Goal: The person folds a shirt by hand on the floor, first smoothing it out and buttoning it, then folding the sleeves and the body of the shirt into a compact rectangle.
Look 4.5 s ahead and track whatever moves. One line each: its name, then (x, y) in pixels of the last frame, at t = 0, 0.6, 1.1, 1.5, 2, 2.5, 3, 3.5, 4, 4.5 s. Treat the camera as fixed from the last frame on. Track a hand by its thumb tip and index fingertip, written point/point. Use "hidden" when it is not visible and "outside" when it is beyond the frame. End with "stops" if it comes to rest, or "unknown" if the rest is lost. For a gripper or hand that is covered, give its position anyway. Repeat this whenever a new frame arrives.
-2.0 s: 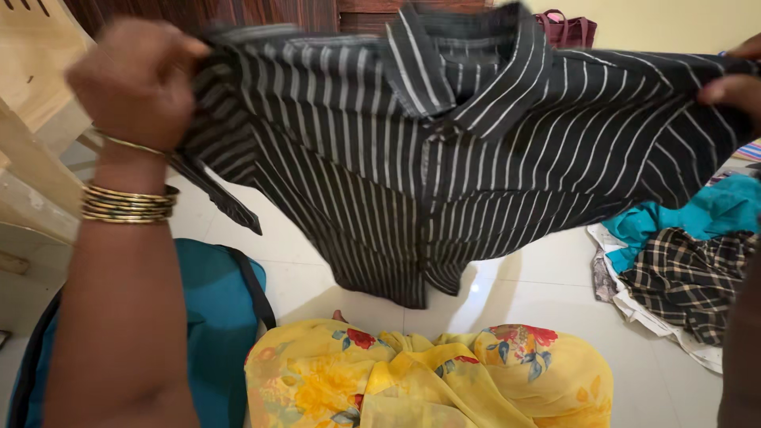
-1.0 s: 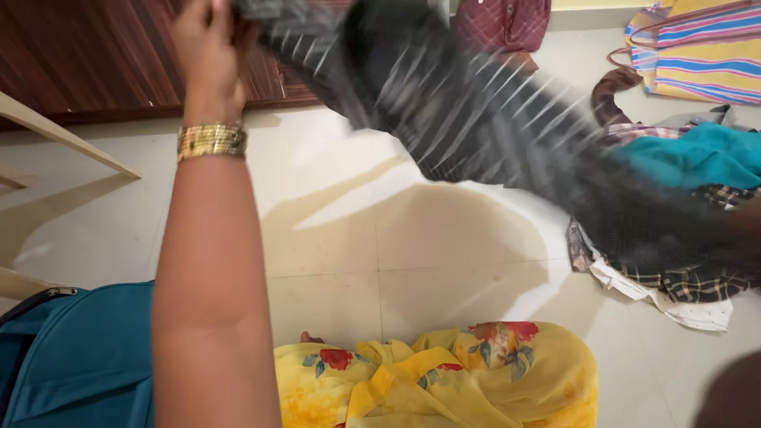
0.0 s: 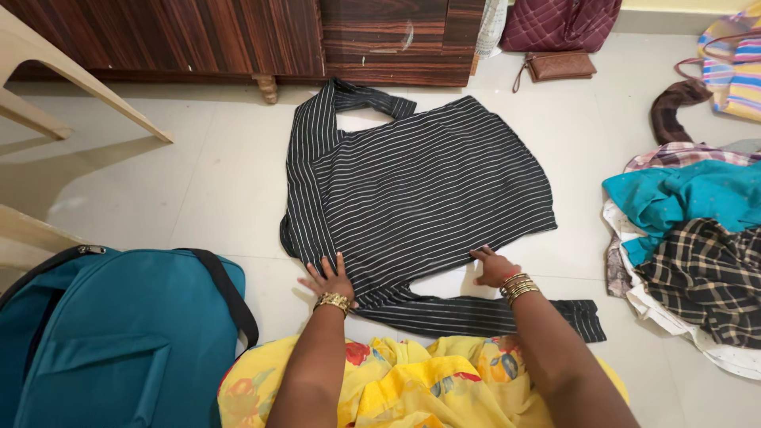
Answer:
black shirt with white stripes: (426, 196) (422, 206) (419, 213) (422, 212) (428, 230) (430, 219) (419, 210) (417, 216) stops
left hand: (356, 307)/(338, 252) (366, 312)/(338, 253) (365, 314)/(338, 256) (366, 287)/(343, 266) (383, 353)/(385, 310) (373, 293)/(370, 296) (360, 298)/(340, 281) (356, 289)/(335, 280) (352, 281)/(343, 277) (355, 282)/(334, 279)
right hand: (477, 284)/(472, 252) (402, 262)/(404, 234) (484, 220)/(500, 202) (576, 349)/(575, 304) (676, 306)/(672, 272) (717, 191)/(707, 178) (506, 267)/(505, 262) (496, 262)/(507, 261) (514, 226)/(515, 228) (577, 181)/(568, 159)

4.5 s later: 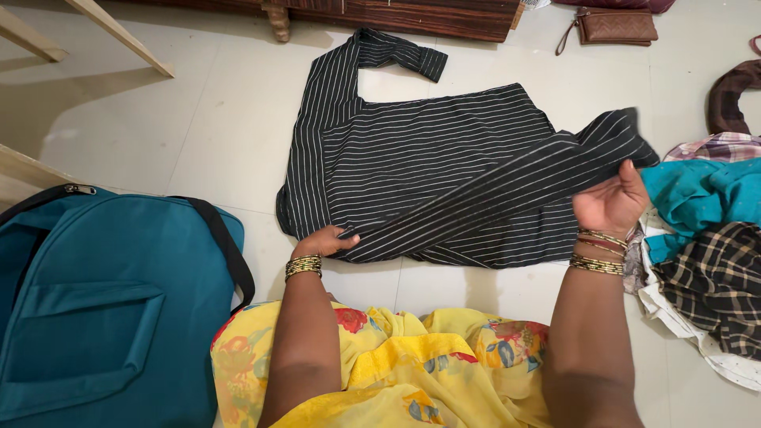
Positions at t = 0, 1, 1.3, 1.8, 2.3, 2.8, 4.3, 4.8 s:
black shirt with white stripes: (434, 181) (426, 182) (429, 187) (441, 197) (440, 199) (446, 206) (438, 193) (448, 234)
left hand: (360, 240)/(339, 234) (372, 259)/(351, 248) (373, 264)/(353, 249) (375, 277)/(356, 261) (359, 270)/(359, 266) (362, 291)/(360, 283) (400, 249)/(385, 219) (401, 296)/(394, 255)
right hand: (628, 163)/(623, 135) (473, 219)/(487, 197) (485, 236)/(522, 204) (537, 251)/(542, 227) (556, 292)/(555, 272) (602, 286)/(595, 280) (475, 230)/(482, 201) (499, 300)/(499, 257)

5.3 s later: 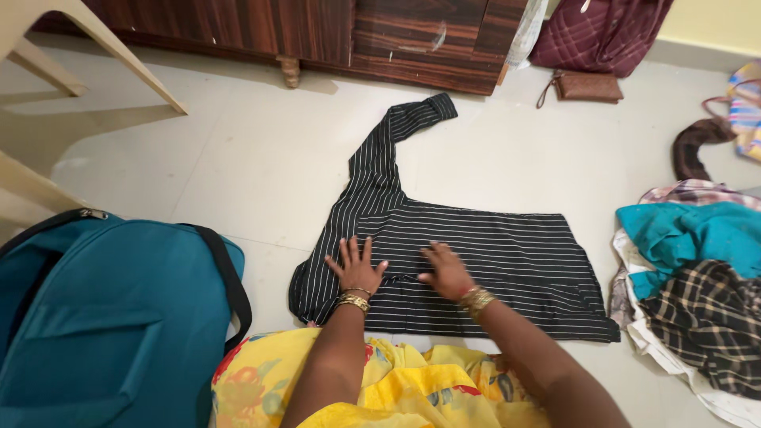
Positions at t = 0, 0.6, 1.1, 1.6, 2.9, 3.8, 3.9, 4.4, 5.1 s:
black shirt with white stripes: (452, 264) (458, 269) (453, 269) (433, 269) (441, 272) (435, 268) (435, 267) (457, 269) (460, 269)
left hand: (387, 260)/(370, 237) (385, 265)/(367, 242) (383, 264)/(364, 241) (379, 267)/(361, 243) (377, 267)/(360, 242) (383, 263)/(364, 242) (386, 262)/(367, 239) (348, 228)/(375, 226) (347, 224)/(363, 221)
right hand: (420, 277)/(425, 250) (530, 232)/(543, 216) (467, 154)/(460, 157) (407, 132)/(389, 143) (503, 173)/(476, 190) (425, 176)/(423, 167) (443, 155)/(445, 141) (596, 227)/(600, 222) (604, 248)/(603, 248)

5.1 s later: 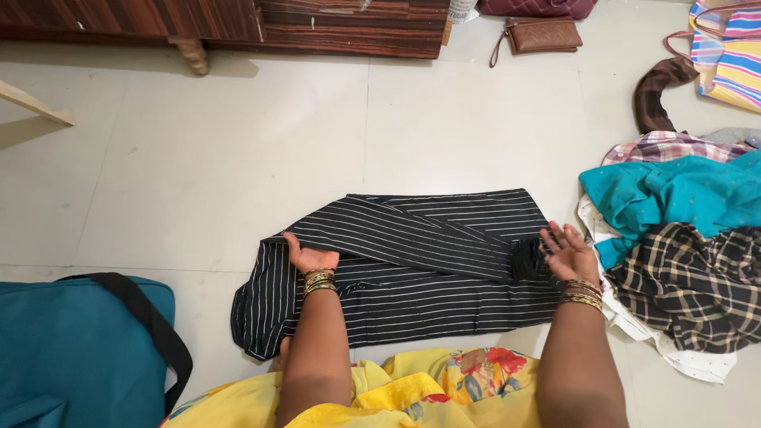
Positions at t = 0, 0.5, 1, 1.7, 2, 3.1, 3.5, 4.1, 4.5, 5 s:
black shirt with white stripes: (416, 267) (417, 267) (415, 266) (415, 266) (416, 270) (415, 264) (413, 258) (409, 260) (407, 256) (405, 253)
left hand: (283, 234)/(307, 222) (305, 228)/(317, 221) (291, 238)/(277, 244) (353, 231)/(324, 213) (353, 232)/(324, 214) (348, 229)/(319, 211) (347, 226)/(317, 209) (345, 226)/(315, 208) (319, 233)/(298, 210) (299, 248)/(281, 222)
right hand: (567, 228)/(566, 227) (544, 251)/(552, 225) (513, 225)/(524, 218) (546, 191)/(553, 190) (528, 205)/(535, 207) (530, 196)/(534, 176) (497, 182)/(526, 160) (502, 207)/(515, 189) (438, 245)/(455, 215) (452, 229)/(464, 203)

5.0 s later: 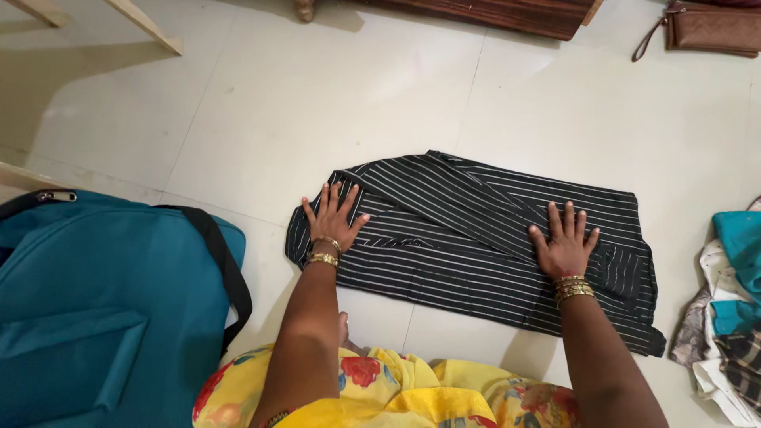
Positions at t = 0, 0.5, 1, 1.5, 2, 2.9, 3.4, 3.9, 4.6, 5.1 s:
left hand: (368, 215)/(355, 186) (424, 255)/(422, 229) (364, 235)/(342, 209) (355, 229)/(332, 207) (376, 208)/(369, 201) (402, 174)/(381, 152) (336, 179)/(340, 194) (337, 171)/(341, 177) (341, 175)/(343, 179) (422, 209)/(406, 177)
right hand: (530, 229)/(549, 204) (411, 264)/(420, 233) (535, 302)/(555, 264) (573, 315)/(596, 284) (628, 282)/(635, 280) (471, 261)/(474, 232) (469, 263)/(472, 235) (471, 261)/(475, 232) (468, 261)/(475, 231) (461, 257)/(473, 226)

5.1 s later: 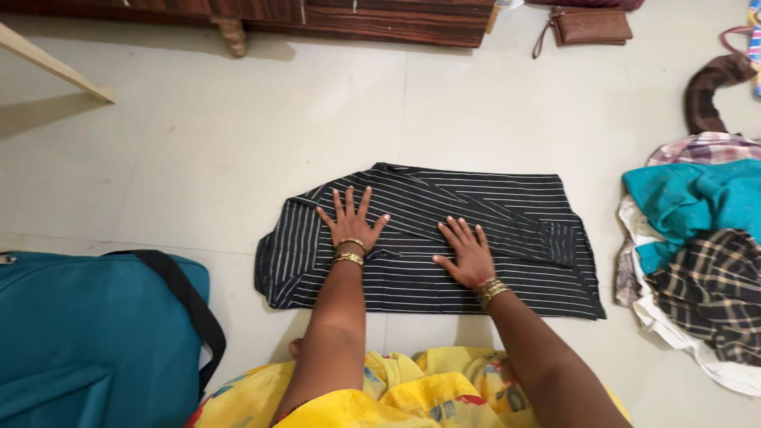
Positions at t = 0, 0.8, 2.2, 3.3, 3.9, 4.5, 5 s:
black shirt with white stripes: (430, 241) (441, 246) (438, 247) (439, 259) (436, 260) (429, 267) (426, 260)
left hand: (389, 218)/(369, 189) (368, 198)/(355, 190) (335, 195)/(333, 190) (387, 239)/(370, 214) (385, 242)/(369, 214) (309, 244)/(303, 239) (320, 275)/(302, 258)
right hand: (434, 258)/(441, 226) (578, 209)/(584, 204) (561, 187)/(556, 182) (542, 225)/(542, 213) (551, 231)/(572, 211) (576, 266)/(581, 263) (553, 269)/(567, 262)

